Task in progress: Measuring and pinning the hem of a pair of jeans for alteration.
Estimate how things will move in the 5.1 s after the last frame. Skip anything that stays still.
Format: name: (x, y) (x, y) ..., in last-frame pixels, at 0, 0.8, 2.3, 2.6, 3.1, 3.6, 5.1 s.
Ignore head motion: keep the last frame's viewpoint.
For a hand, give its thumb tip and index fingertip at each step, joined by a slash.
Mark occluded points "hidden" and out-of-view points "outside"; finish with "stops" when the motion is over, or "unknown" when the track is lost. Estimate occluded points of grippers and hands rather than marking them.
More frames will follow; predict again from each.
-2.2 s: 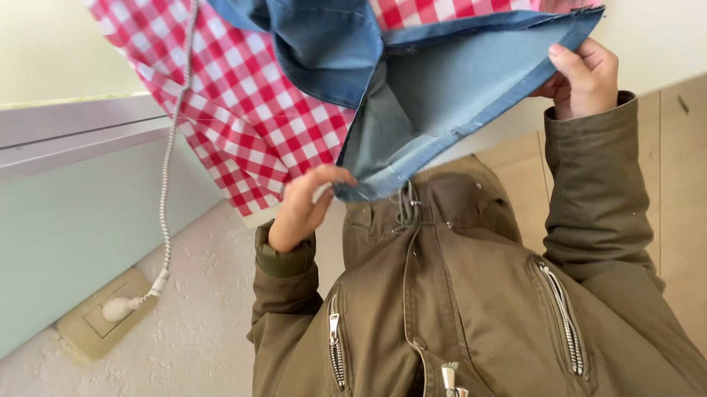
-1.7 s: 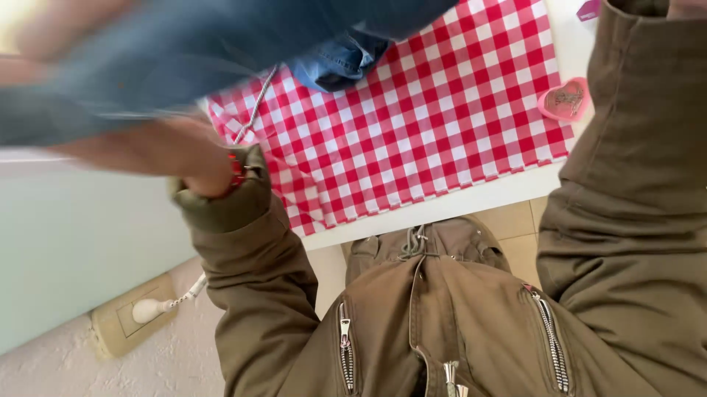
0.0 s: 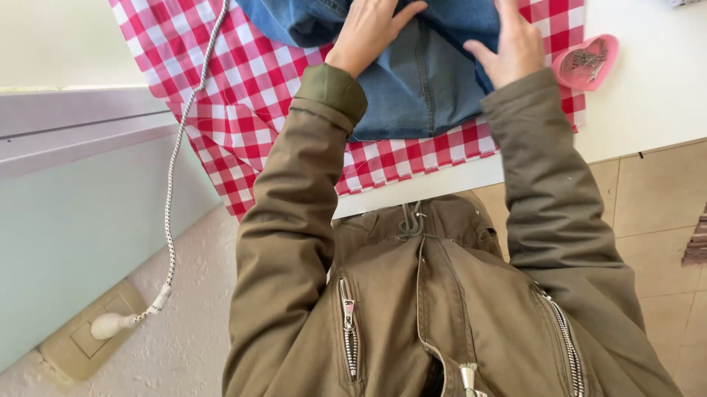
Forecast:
blue denim jeans: (414, 61) (430, 85) (432, 92) (434, 91) (440, 92) stops
left hand: (415, 19)/(408, 3) (355, 145)/(334, 144) (341, 126)/(335, 125) (349, 133)/(340, 123) (359, 153)/(360, 147) (336, 167)/(328, 154) (346, 159)/(352, 161)
right hand: (472, 48)/outside (517, 144)/(545, 117) (538, 124)/(542, 117) (502, 138)/(509, 133) (408, 153)/(409, 149) (390, 150)/(390, 145) (361, 167)/(358, 171)

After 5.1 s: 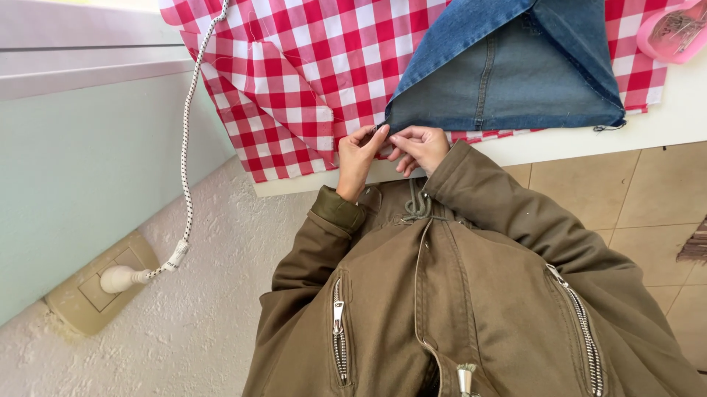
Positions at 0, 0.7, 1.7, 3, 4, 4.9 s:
blue denim jeans: (503, 61) (505, 66) (495, 79) (502, 79) (496, 81) (502, 69)
left hand: (384, 128)/(388, 131) (405, 119)/(420, 103) (385, 129)/(379, 121) (386, 124)/(374, 122) (379, 120)/(378, 122) (382, 119)/(382, 120)
right hand: (396, 139)/(391, 143) (487, 354)/(498, 343) (403, 131)/(398, 125) (398, 128)/(398, 122) (550, 394)/(536, 390) (393, 115)/(393, 105)

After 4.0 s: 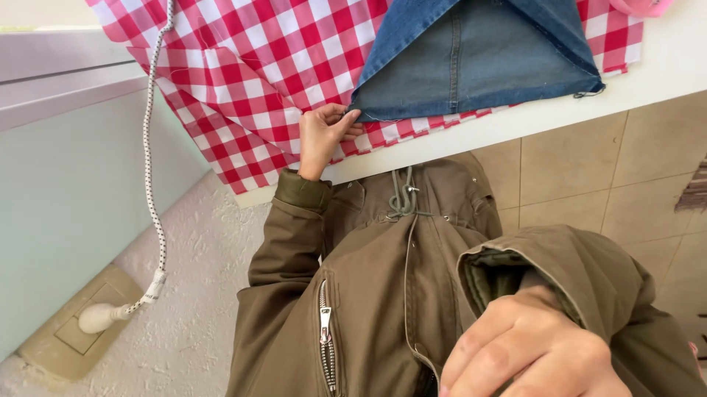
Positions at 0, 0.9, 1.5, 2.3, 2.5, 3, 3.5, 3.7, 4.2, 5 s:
blue denim jeans: (475, 55) (479, 42) (483, 43) (480, 42) (475, 5) outside (495, 14) (498, 31) stops
left hand: (355, 110)/(356, 113) (359, 109)/(360, 109) (358, 107)/(360, 107) (358, 113)/(358, 112) (354, 114)/(352, 110) (356, 108)/(355, 107) (366, 106)/(365, 102) (372, 107)/(371, 105) (378, 108)/(374, 103) (373, 106)/(367, 106)
right hand: outside (370, 104)/(368, 93) (374, 102)/(370, 97) (369, 111)/(367, 106) (367, 114)/(365, 110) (364, 109)/(365, 106) (377, 109)/(383, 105) (383, 112)/(389, 106) (382, 113)/(391, 108) (377, 121)/(389, 110)

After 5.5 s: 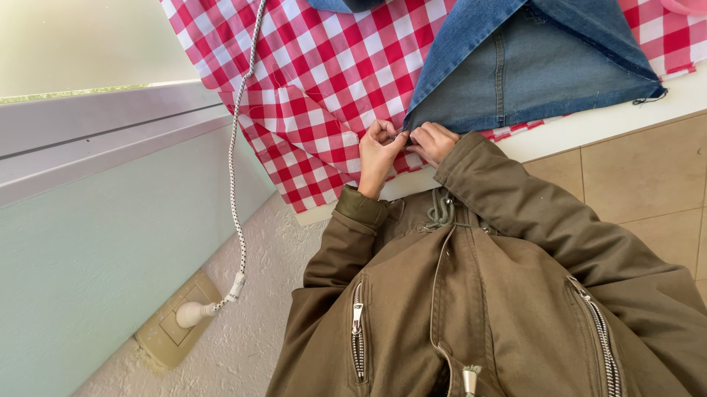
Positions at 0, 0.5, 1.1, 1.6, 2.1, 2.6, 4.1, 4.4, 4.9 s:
left hand: (404, 132)/(393, 133) (404, 131)/(396, 126) (414, 138)/(414, 136) (427, 129)/(428, 121) (425, 146)/(427, 169) (414, 164)/(416, 152) (350, 143)/(343, 127) (364, 145)/(353, 128) (376, 114)/(361, 95)
right hand: (410, 146)/(416, 138) (426, 133)/(440, 124) (452, 119)/(453, 114) (441, 120)/(440, 112) (454, 110)/(455, 109) (503, 91)/(499, 87) outside outside unknown

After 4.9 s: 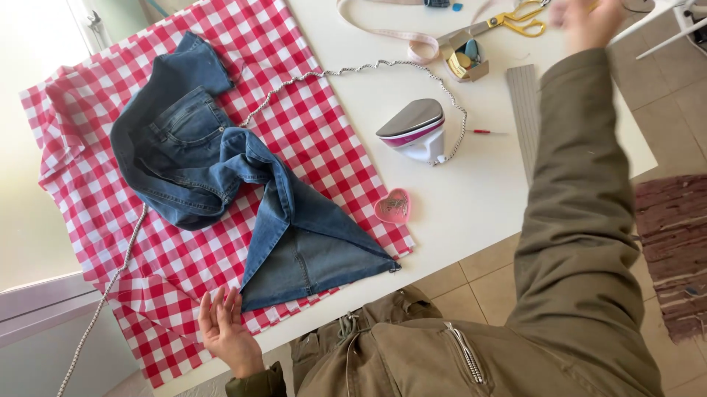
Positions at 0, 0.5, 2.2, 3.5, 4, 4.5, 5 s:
pale pink measuring tape: (418, 42) (472, 50) (368, 307) (216, 319) (219, 317) (220, 321) (216, 327)
left hand: (216, 309)/(206, 295) (244, 273)/(238, 257) (300, 351)/(311, 332) (232, 279)/(232, 272) (235, 261)/(235, 254) (231, 253)/(230, 247) (229, 247)/(227, 241)
right hand: (553, 9)/(556, 15) (610, 11)/outside unknown

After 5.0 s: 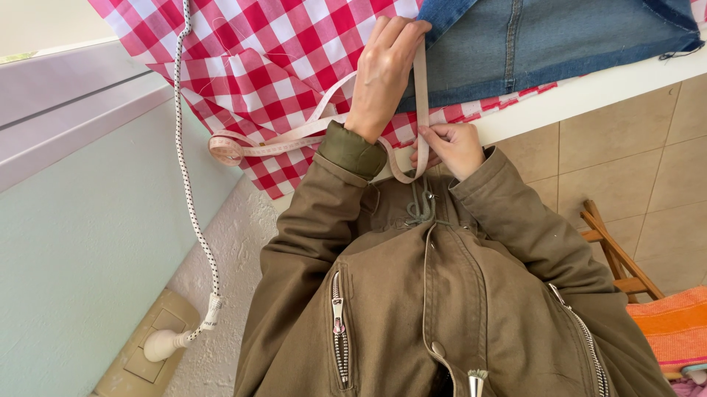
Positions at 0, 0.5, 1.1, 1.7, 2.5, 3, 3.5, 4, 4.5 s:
pale pink measuring tape: (392, 160) (391, 160) (390, 160) (389, 161) (390, 161) (422, 163) (437, 164) stops
left hand: (422, 35)/(425, 23) (419, 34)/(422, 23) (419, 38)/(422, 29) (418, 30)/(420, 21) (418, 29)/(421, 20) (482, 23)/(488, 11) (513, 15)/(516, 9) stops
right hand: (423, 129)/(415, 145) (420, 128)/(414, 145) (419, 130)/(412, 143) (418, 125)/(412, 144) (418, 125)/(411, 142) (469, 121)/(457, 140) (482, 117)/(470, 136) stops

